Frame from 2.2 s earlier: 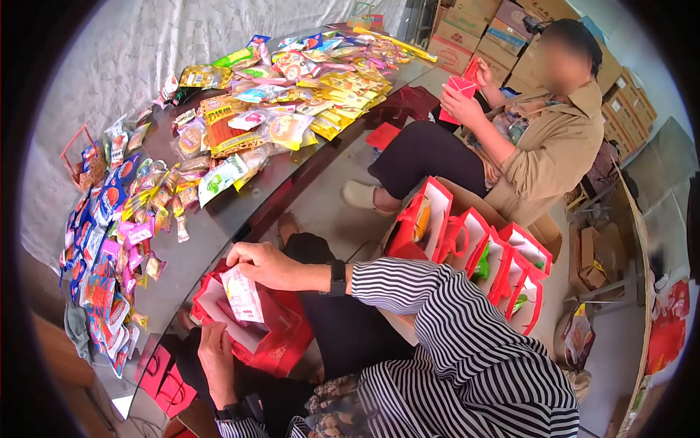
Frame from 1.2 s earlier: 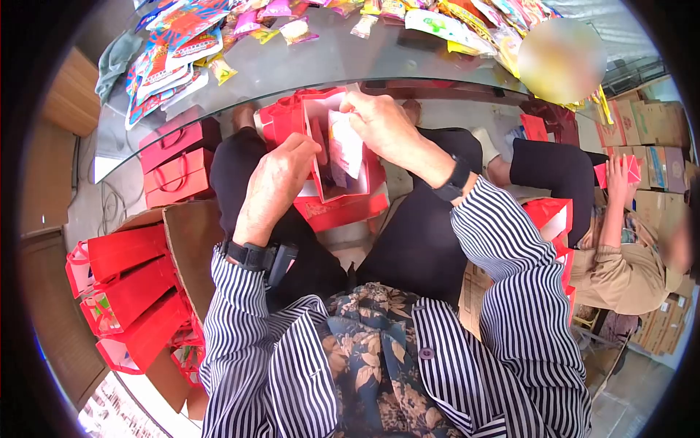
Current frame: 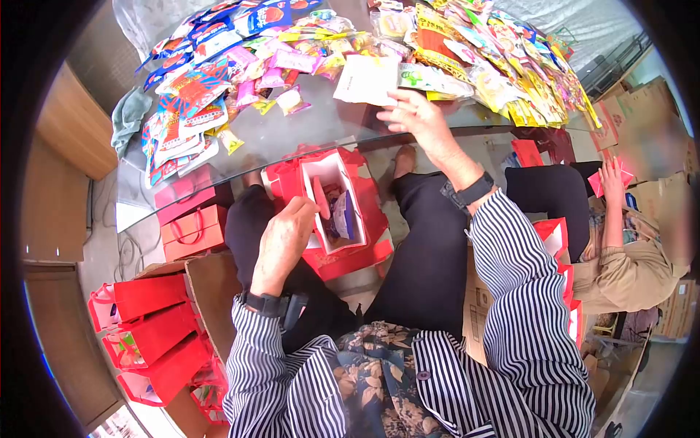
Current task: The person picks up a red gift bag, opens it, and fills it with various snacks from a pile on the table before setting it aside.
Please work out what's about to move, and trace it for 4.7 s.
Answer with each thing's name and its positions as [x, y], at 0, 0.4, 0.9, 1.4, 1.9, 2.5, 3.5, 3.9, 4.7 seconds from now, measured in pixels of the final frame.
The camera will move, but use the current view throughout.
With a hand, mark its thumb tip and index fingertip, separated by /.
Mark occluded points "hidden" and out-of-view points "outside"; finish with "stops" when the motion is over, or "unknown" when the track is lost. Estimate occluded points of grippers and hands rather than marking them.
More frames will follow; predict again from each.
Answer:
red paper gift bag: [331, 204] [336, 203] [343, 202] [339, 201] [345, 203] [351, 199] [340, 190] [338, 188] [322, 216]
white snack packet with red logo: hidden hidden hidden hidden hidden hidden hidden [494, 21] [335, 191]
left hand: [312, 219]/[317, 212] [314, 218]/[319, 210] [322, 219]/[327, 211] [318, 211]/[325, 204] [316, 208]/[322, 201] [306, 207]/[315, 199] [303, 201]/[308, 190] [304, 201]/[306, 194] [298, 214]/[303, 206]
right hand: [395, 108]/[390, 93] [398, 129]/[393, 109] [406, 156]/[395, 153] [396, 163]/[383, 160] [426, 115]/[412, 114] [496, 69]/[496, 59] [490, 61]/[488, 58] [504, 35]/[501, 24] [356, 234]/[346, 202]

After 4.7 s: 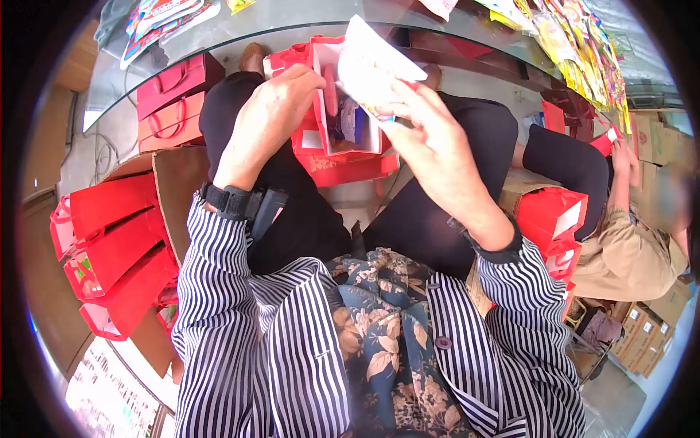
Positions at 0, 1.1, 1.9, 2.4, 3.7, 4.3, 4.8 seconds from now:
red paper gift bag: [341, 101] [353, 100] [362, 97] [372, 89] [359, 89] [355, 90] [358, 83]
white snack packet with red logo: [374, 68] [359, 92] stops
small magenta snack packet: hidden hidden hidden hidden [402, 8] [370, 134] hidden
left hand: [311, 94]/[319, 84] [328, 90]/[335, 83] [318, 96]/[332, 88] [310, 93]/[324, 79] [311, 112]/[337, 83] [311, 112]/[337, 83] [310, 103]/[332, 77]
right hand: [394, 126]/[388, 83] [364, 126]/[366, 127] [429, 96]/[408, 86] [453, 82]/[435, 69] [425, 19]/[416, 2] [377, 117]/[383, 108] outside

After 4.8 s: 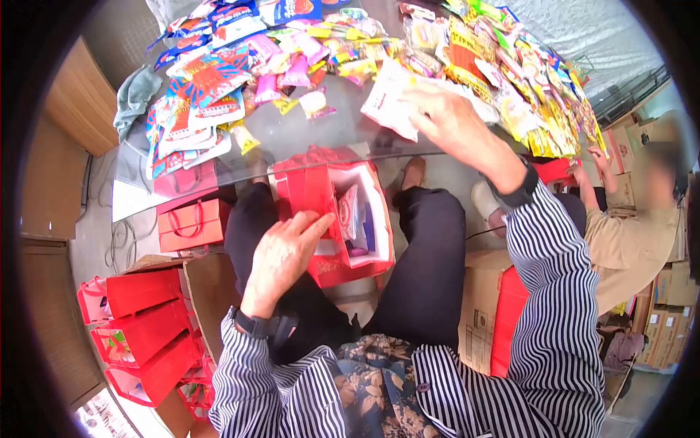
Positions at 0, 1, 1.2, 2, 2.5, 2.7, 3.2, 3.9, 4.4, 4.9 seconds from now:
red paper gift bag: [348, 219] [346, 219] [345, 217] [349, 220] [351, 221] [353, 222] [354, 217] [352, 219] [351, 218] [355, 233]
slim yellow snack bar: hidden [373, 25] [370, 30] [374, 193] [342, 223] stops
left hand: [313, 238]/[327, 217] [312, 239]/[321, 218] [313, 239]/[323, 218] [311, 236]/[319, 216] [309, 238]/[317, 221] [307, 238]/[315, 218] [336, 236]/[306, 203] [327, 228]/[317, 198] [347, 223]/[318, 187] [337, 245]/[320, 209]
right hand: [410, 117]/[401, 101] [395, 51]/[388, 35] [378, 42]/[373, 26] [397, 200]/[387, 197] [389, 225]/[378, 212] [407, 208]/[396, 194] [383, 236]/[386, 217] [419, 120]/[412, 103] [374, 214]/[371, 193] [380, 231]/[383, 220]

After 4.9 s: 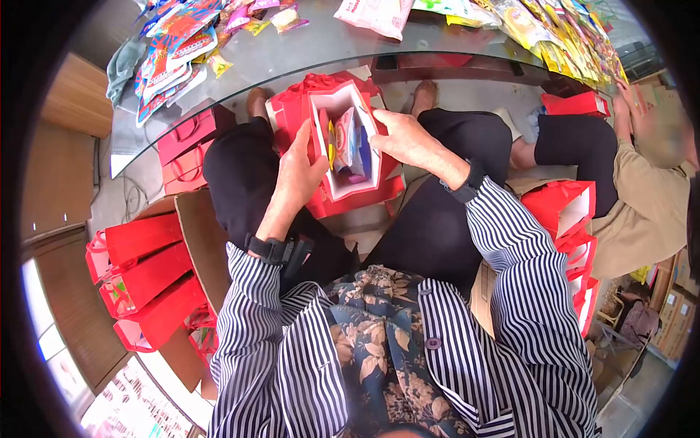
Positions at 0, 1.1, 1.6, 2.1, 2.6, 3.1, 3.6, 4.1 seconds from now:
red paper gift bag: [343, 142] [339, 135] [342, 132] [358, 162] [324, 246] [99, 329] [133, 400] [160, 419]
left hand: [324, 157]/[305, 121] [266, 140]/[268, 132] [291, 130]/[303, 103] [334, 98]/[341, 78] unknown
right hand: [371, 138]/[376, 128] [379, 104]/[381, 81] [409, 93]/[395, 88] [367, 101]/[348, 51] [398, 21]/outside [364, 102]/[341, 75] [356, 99]/[333, 78] [350, 106]/[329, 91]

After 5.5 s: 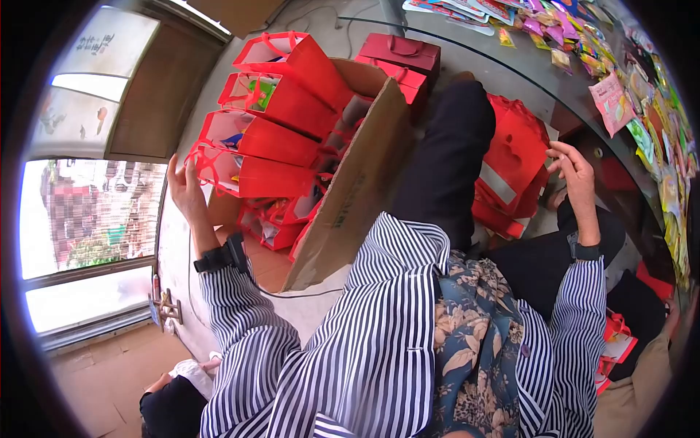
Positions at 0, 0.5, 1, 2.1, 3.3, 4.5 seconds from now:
left hand: [188, 162]/[175, 157] [219, 167]/[219, 162] [206, 180]/[207, 174] [582, 77]/[584, 70] [541, 52]/[545, 47] [543, 116]/[541, 120]
right hand: [561, 155]/[552, 143] [560, 157]/[551, 145] [560, 161]/[550, 151] [576, 164]/[571, 152] [583, 33]/[571, 29] [564, 156]/[559, 154]

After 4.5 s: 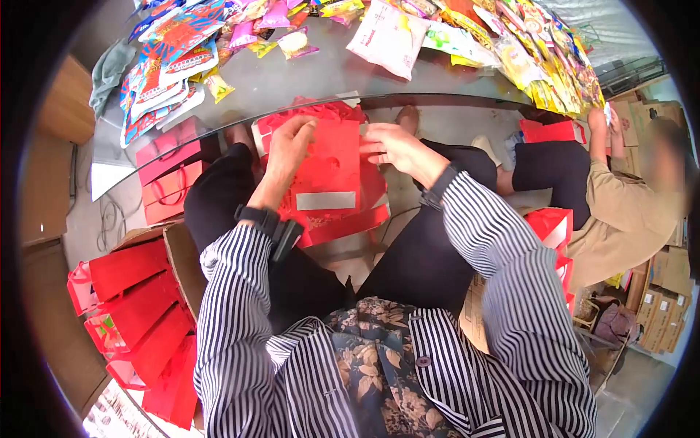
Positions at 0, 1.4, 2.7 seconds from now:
left hand: [313, 123]/[317, 124] [298, 160]/[285, 158] [288, 173]/[286, 153]
right hand: [366, 132]/[362, 130] [358, 147]/[359, 147] [406, 160]/[400, 150]

